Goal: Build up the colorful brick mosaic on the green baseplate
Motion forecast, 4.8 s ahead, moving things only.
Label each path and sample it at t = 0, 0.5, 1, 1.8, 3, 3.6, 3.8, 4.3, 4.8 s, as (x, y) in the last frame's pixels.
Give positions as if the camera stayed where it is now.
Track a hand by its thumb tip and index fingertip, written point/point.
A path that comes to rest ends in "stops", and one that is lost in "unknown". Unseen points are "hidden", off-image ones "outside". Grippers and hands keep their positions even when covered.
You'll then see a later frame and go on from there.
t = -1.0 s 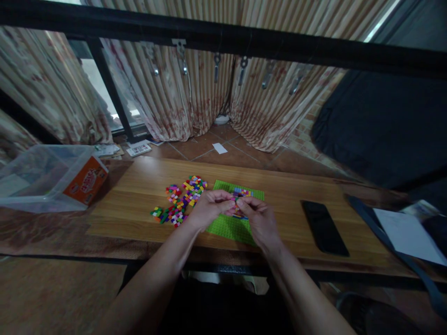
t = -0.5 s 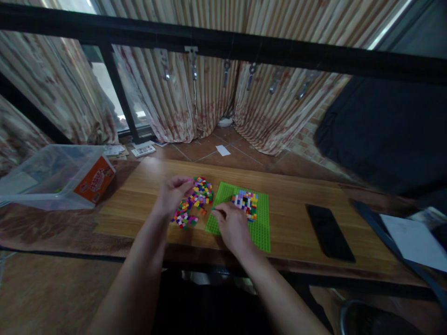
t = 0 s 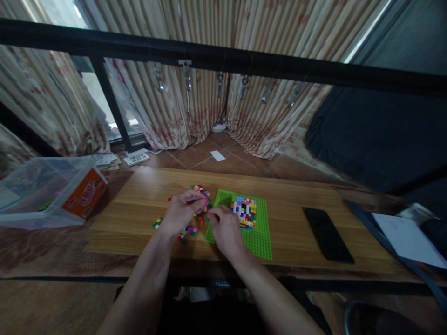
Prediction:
small pink brick: (207, 214) (239, 208) (239, 215) (240, 216) hidden hidden hidden hidden hidden
left hand: (211, 202)/(206, 201) (230, 206)/(232, 206) (239, 215)/(233, 214) (238, 216)/(233, 213) (239, 214)/(234, 212) (239, 212)/(235, 217) (238, 211)/(235, 216) (185, 197)/(189, 199) (171, 205)/(178, 193)
right hand: (210, 213)/(204, 215) (240, 210)/(238, 211) (241, 213)/(240, 214) (243, 213)/(240, 216) (246, 211)/(248, 215) (260, 201)/(255, 214) (263, 201)/(257, 211) (243, 209)/(238, 207) (211, 221)/(206, 220)

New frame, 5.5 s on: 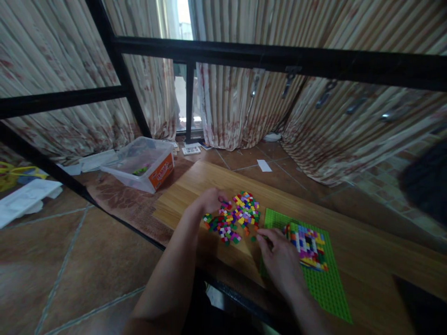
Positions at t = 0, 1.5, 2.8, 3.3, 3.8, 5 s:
small dark green brick: hidden (289, 231) (316, 237) (315, 239) hidden hidden
small dark brick: hidden hidden hidden hidden (313, 232) (319, 243)
left hand: (219, 206)/(229, 206) (291, 239)/(285, 231) (285, 232)/(288, 231) (288, 233)/(292, 232) (316, 242)/(311, 232) (302, 231)/(301, 229)
right hand: (261, 235)/(254, 233) (292, 235)/(288, 233) (319, 239)/(319, 236) (318, 238)/(323, 239) (336, 243)/(327, 237) (325, 244)/(315, 239)

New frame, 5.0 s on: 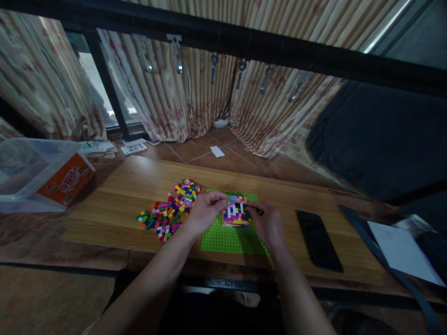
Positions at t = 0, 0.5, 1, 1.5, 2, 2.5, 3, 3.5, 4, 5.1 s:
small green brick: hidden hidden (194, 222) (194, 222) (203, 209) (233, 206) (258, 202) (251, 206) (250, 207) hidden
left hand: (228, 202)/(229, 201) (226, 204)/(228, 201) (194, 191)/(194, 191) (190, 224)/(196, 221) (202, 214)/(205, 217) (235, 210)/(236, 207) (231, 205)/(233, 202) (229, 211)/(228, 203) (228, 211)/(226, 202) unknown
right hand: (249, 207)/(244, 205) (247, 205)/(247, 204) (246, 200)/(247, 203) (246, 201)/(247, 203) (254, 200)/(249, 203) (236, 209)/(234, 206) (258, 202)/(256, 203) (252, 206)/(250, 207) (248, 206)/(250, 204) (252, 202)/(255, 204)

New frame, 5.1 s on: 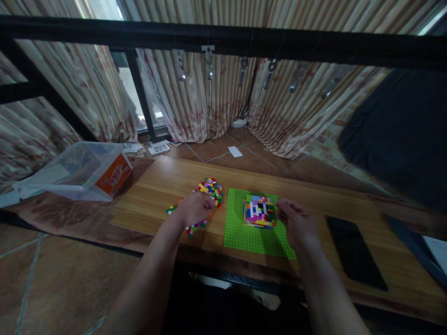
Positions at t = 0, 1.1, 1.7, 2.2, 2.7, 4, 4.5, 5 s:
small orange brick: hidden (237, 201) (254, 204) (260, 207) (270, 210) (268, 207) (267, 207) hidden
right hand: (277, 202)/(279, 204) (264, 202)/(264, 200) (254, 207)/(252, 207) (263, 208)/(262, 207) (272, 208)/(274, 208) (268, 204)/(271, 207) (267, 203)/(270, 205) (263, 207)/(259, 203)

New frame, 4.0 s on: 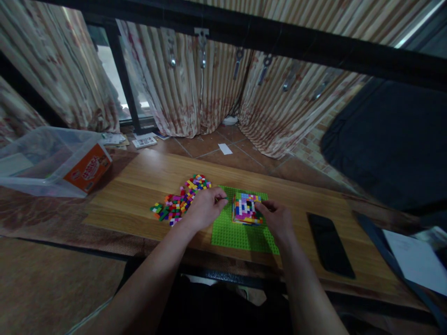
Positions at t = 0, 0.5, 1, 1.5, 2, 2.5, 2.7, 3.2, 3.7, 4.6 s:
pile of loose colorful bricks: (181, 200) (181, 200) (181, 200) (181, 200) (181, 200) (181, 200) (181, 200) (181, 200) (183, 205) (177, 218)
small teal brick: hidden hidden (249, 198) (261, 202) (257, 205) (257, 206) (257, 205) hidden hidden hidden
left hand: (225, 201)/(227, 202) (232, 204)/(234, 206) (247, 207)/(250, 204) (248, 205)/(248, 203) (230, 195)/(228, 193) (229, 196)/(230, 194) (229, 195)/(229, 194) (172, 170)/(172, 169) (159, 182)/(164, 184) (180, 184)/(187, 185)
right hand: (256, 202)/(259, 205) (255, 201)/(258, 203) (251, 205)/(248, 201) (263, 203)/(259, 203) (258, 205)/(257, 205) (257, 204)/(261, 206) (256, 203)/(259, 207) (264, 201)/(265, 203) (192, 178)/(196, 171) (187, 200)/(187, 194)

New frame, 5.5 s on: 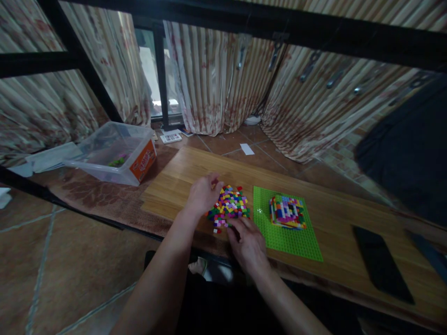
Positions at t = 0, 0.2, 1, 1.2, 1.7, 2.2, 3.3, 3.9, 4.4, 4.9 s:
small dark toy brick: hidden hidden (269, 205) (275, 206) (299, 205) (317, 209) (301, 212) (301, 208) hidden hidden
left hand: (221, 182)/(221, 179) (223, 183)/(223, 181) (273, 203)/(264, 213) (283, 204)/(272, 215) (306, 205)/(295, 214) (307, 207)/(300, 215) (283, 203)/(282, 207) (283, 203)/(282, 208) (285, 205)/(284, 208) (301, 204)/(298, 211)
right hand: (229, 228)/(224, 220) (226, 228)/(221, 223) (272, 209)/(268, 205) (278, 209)/(275, 203) (303, 207)/(295, 205) (318, 209)/(310, 208) (301, 209)/(302, 207) (303, 203)/(298, 205) (310, 202)/(301, 205) (302, 210)/(298, 203)

